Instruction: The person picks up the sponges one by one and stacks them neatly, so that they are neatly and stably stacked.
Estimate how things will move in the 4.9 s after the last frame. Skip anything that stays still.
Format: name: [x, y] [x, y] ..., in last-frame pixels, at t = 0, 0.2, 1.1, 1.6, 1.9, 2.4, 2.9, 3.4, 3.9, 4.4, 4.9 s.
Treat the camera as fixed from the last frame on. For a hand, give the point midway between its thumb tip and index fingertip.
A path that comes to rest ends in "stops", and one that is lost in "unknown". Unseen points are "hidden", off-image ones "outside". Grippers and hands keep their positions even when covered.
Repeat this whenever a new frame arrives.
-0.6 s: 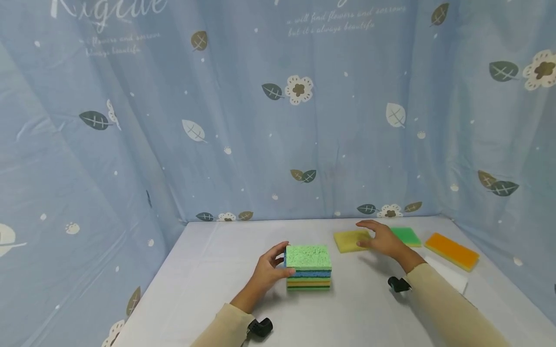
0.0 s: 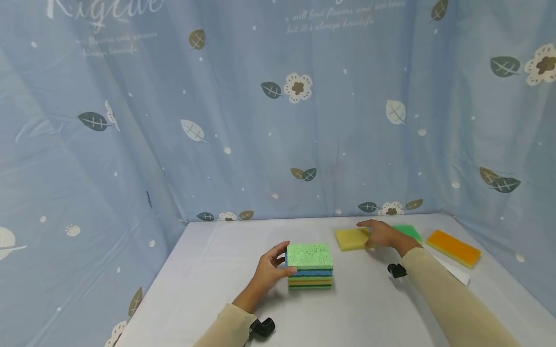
yellow sponge: [354, 239] [354, 239] [354, 237] [351, 235] [348, 234] [344, 232] [332, 240] [324, 244] [315, 249] [310, 252] [310, 252]
right hand: [362, 238] [363, 241] [361, 239] [357, 237] [354, 237] [350, 236] [337, 243] [329, 248] [321, 252] [316, 254] unknown

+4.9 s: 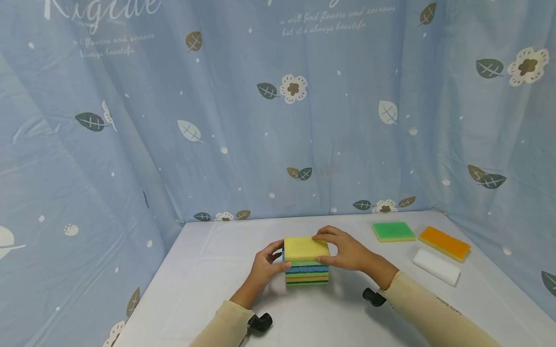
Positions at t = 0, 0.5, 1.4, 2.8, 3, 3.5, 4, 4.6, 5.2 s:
green-topped yellow sponge: [394, 231] [394, 231] [394, 231] [394, 231] [394, 231] [391, 232] [390, 230] [386, 227] [377, 225]

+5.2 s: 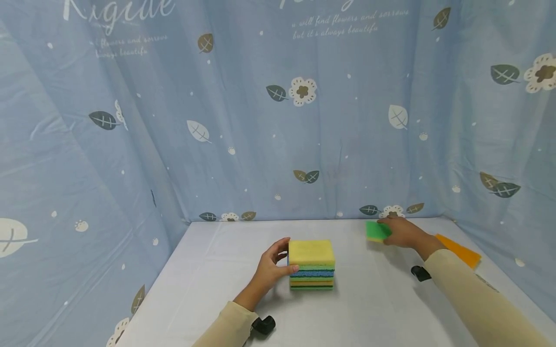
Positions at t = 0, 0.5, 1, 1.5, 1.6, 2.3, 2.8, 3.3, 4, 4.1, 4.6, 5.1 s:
green-topped yellow sponge: [385, 231] [375, 231] [365, 232] [355, 231] [353, 232] [339, 234] [328, 240] [316, 244] [310, 247] stops
right hand: [381, 234] [370, 234] [359, 236] [350, 235] [348, 236] [335, 238] [322, 245] [311, 248] [305, 251] stops

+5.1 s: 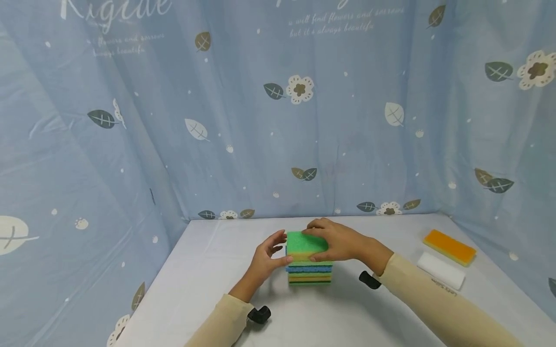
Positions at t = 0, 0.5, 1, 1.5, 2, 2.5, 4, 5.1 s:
orange-topped sponge: [449, 247] [449, 247] [449, 247] [449, 247] [449, 247] [448, 246] [447, 246] [407, 233]
right hand: [304, 248] [317, 247] [343, 243] [363, 239] [393, 236] [425, 241] [455, 254] [411, 236]

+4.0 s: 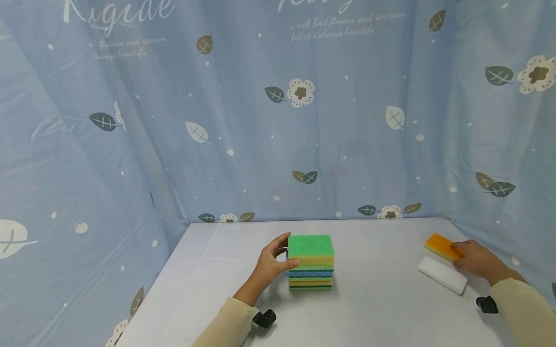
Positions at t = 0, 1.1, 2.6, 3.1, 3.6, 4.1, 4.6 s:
orange-topped sponge: [449, 251] [409, 237] [365, 229] [350, 231] [334, 235] [321, 239] [313, 242]
right hand: [457, 259] [412, 240] [367, 233] [351, 235] [335, 238] [321, 241] [314, 245]

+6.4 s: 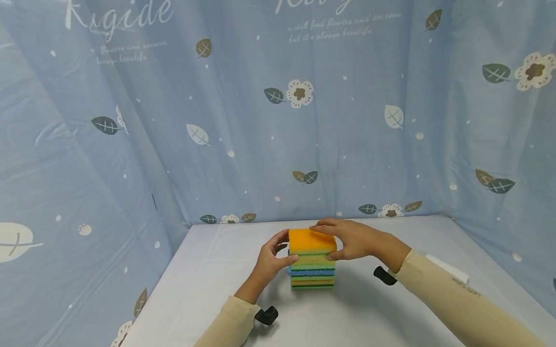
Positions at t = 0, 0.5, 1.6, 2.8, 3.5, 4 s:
white sponge: [447, 269] hidden hidden [441, 271] [429, 262] [399, 245]
right hand: [318, 247] [344, 247] [406, 267] [448, 280] [435, 271] [403, 251]

